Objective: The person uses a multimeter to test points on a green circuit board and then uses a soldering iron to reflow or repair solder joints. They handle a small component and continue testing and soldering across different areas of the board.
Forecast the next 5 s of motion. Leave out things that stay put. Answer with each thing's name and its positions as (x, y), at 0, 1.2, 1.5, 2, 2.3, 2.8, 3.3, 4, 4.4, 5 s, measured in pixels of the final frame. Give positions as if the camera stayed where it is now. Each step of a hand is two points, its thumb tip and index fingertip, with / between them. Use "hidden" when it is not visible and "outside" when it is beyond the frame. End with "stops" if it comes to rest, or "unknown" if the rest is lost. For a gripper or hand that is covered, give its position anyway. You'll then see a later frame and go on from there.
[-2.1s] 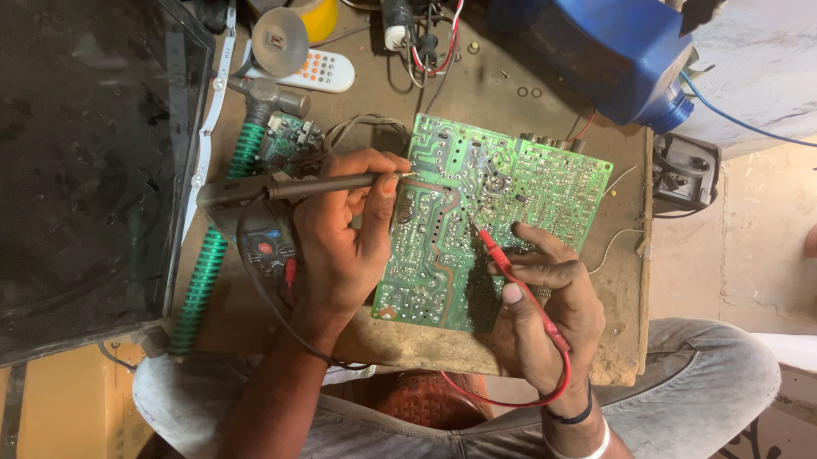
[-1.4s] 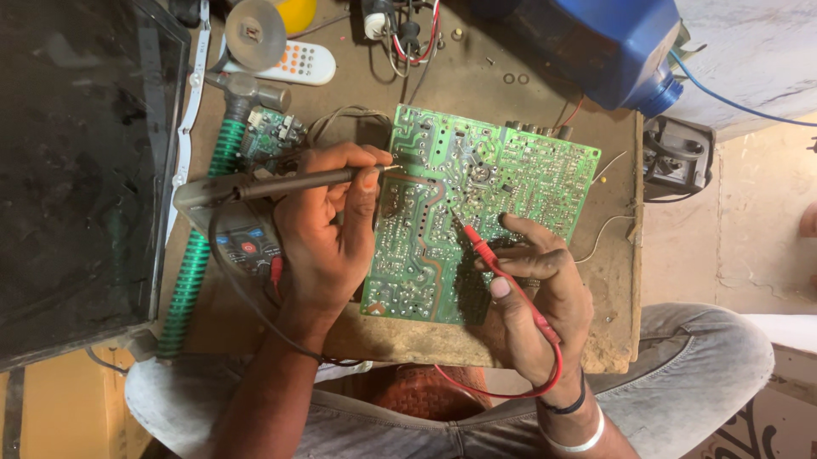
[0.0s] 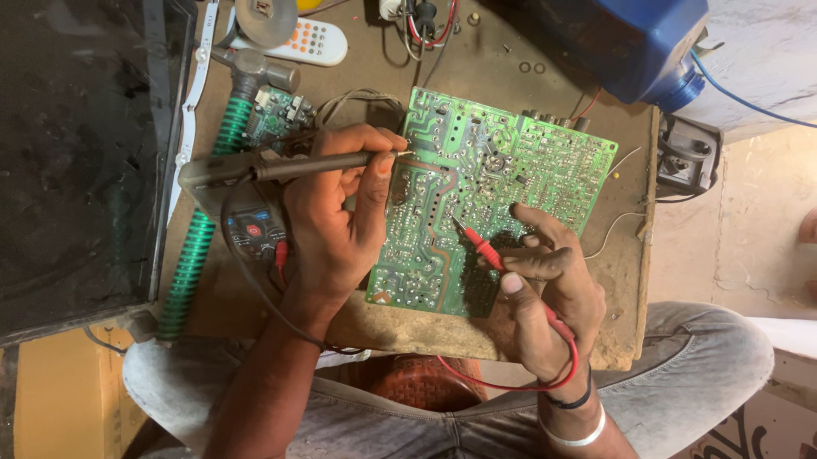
red multimeter probe: (508, 273) (529, 308) (540, 308) (548, 302) (541, 303) (538, 303) (548, 287) (549, 292) (548, 292) (541, 291)
right hand: (509, 273)/(514, 271) (537, 313)/(526, 307) (545, 309)/(522, 301) (523, 291)/(520, 267) (514, 289)/(503, 265) (504, 295)/(497, 271) (520, 269)/(519, 252) (515, 273)/(512, 250) (515, 273)/(510, 250) (504, 269)/(508, 246)

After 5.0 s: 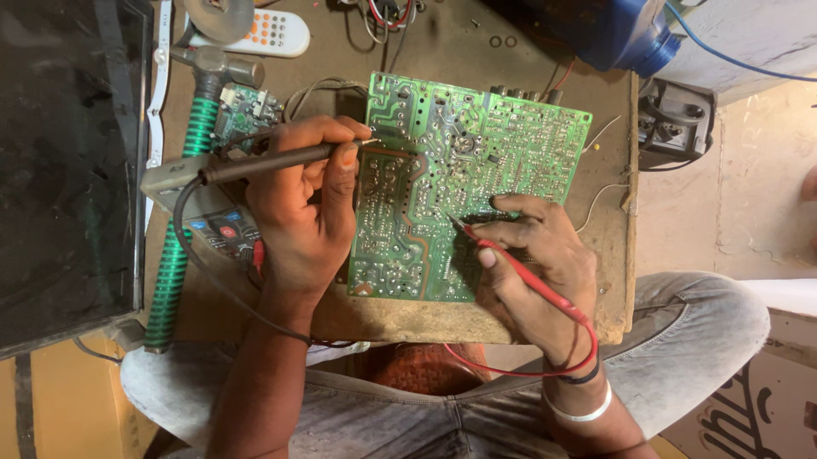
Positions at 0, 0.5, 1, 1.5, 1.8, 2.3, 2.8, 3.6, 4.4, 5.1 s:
red multimeter probe: (518, 269) (513, 266) (520, 269) (514, 269) (515, 268) (518, 269) (511, 268) (509, 267) (474, 250) (473, 239)
right hand: (480, 249)/(483, 226) (478, 252)/(477, 228) (484, 246)/(480, 225) (480, 252)/(479, 230) (481, 251)/(478, 228) (479, 250)/(481, 228) (478, 251)/(476, 227) (477, 250)/(476, 226) (429, 287)/(442, 241) (415, 302)/(443, 233)

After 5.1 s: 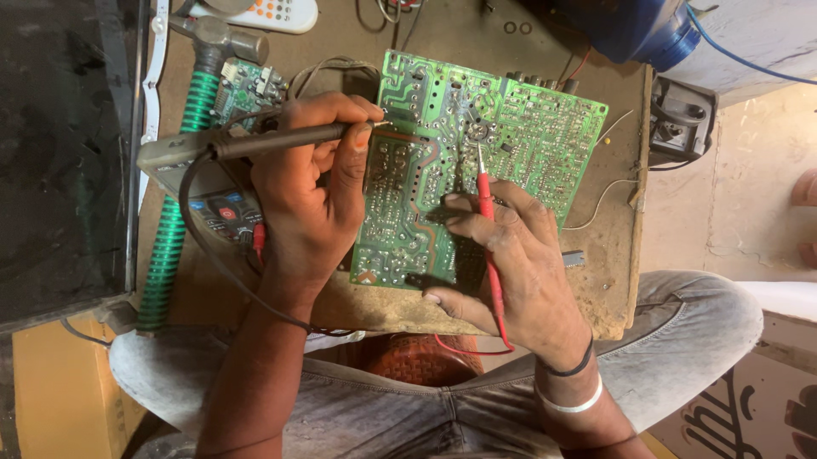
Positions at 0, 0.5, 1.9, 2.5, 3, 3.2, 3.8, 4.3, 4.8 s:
red multimeter probe: (489, 229) (556, 221) (546, 277) (516, 271) (518, 266) (514, 268) (506, 267) (520, 264) (513, 262)
right hand: (425, 293)/(459, 222) (494, 248)/(532, 221) (509, 228)/(498, 210) (490, 246)/(494, 233) (492, 242)/(494, 224) (484, 246)/(489, 228) (477, 249)/(482, 228) (490, 238)/(492, 217) (486, 242)/(490, 219)

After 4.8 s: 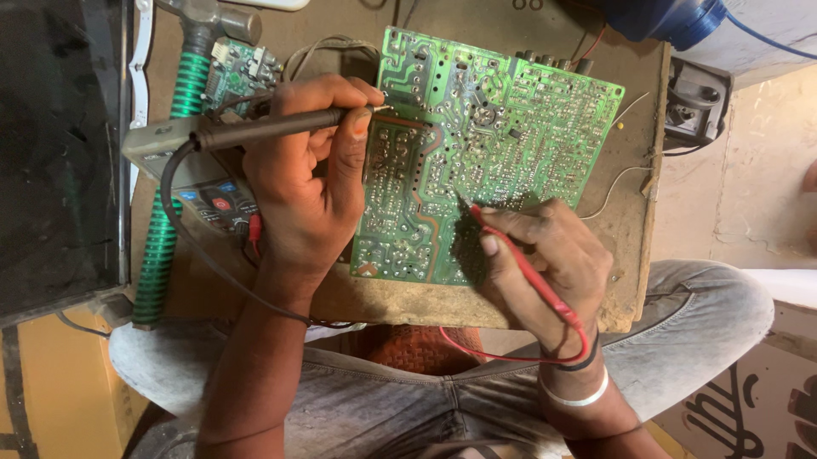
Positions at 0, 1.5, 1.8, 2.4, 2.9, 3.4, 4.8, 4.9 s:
left hand: (362, 117)/(357, 106) (364, 116)/(355, 107) (365, 114)/(357, 108) (365, 114)/(357, 108) (365, 115)/(358, 110) (365, 113)/(357, 106) (360, 116)/(356, 95) (359, 112)/(358, 90)
right hand: (489, 236)/(494, 212) (485, 237)/(491, 215) (486, 235)/(491, 216) (491, 235)/(495, 212) (491, 233)/(496, 212) (489, 236)/(494, 215) (491, 244)/(501, 212) (505, 237)/(525, 211)

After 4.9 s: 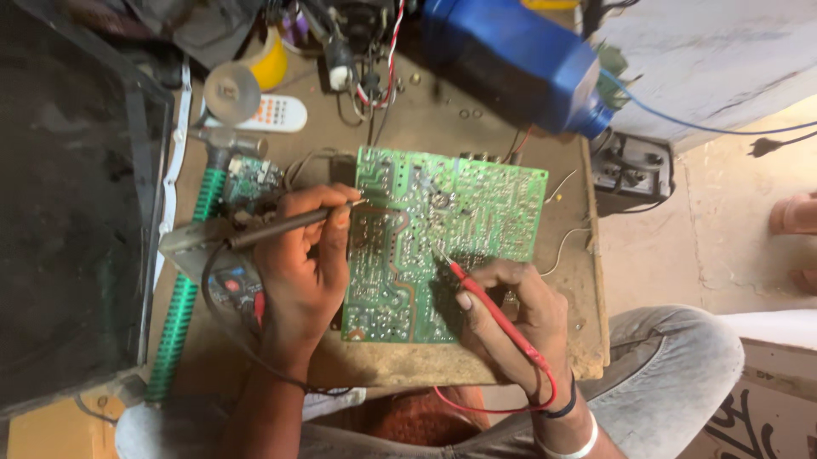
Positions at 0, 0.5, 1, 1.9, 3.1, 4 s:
black multimeter probe: (291, 223) (296, 219) (288, 217) (283, 230) (275, 219) (266, 230)
red multimeter probe: (490, 307) (553, 239) stops
small shiny metal component: hidden (490, 339) (490, 339) (483, 369) (509, 196) (496, 164)
left hand: (342, 213)/(341, 197) (350, 217)/(347, 203) (346, 213)/(348, 215) (333, 231)/(332, 221) (324, 219)/(330, 206) (327, 220)/(327, 204)
right hand: (466, 296)/(478, 274) (597, 259)/(590, 223) (649, 374)/(650, 319) (494, 385)/(486, 366) (517, 178)/(519, 174) (501, 161)/(508, 150)

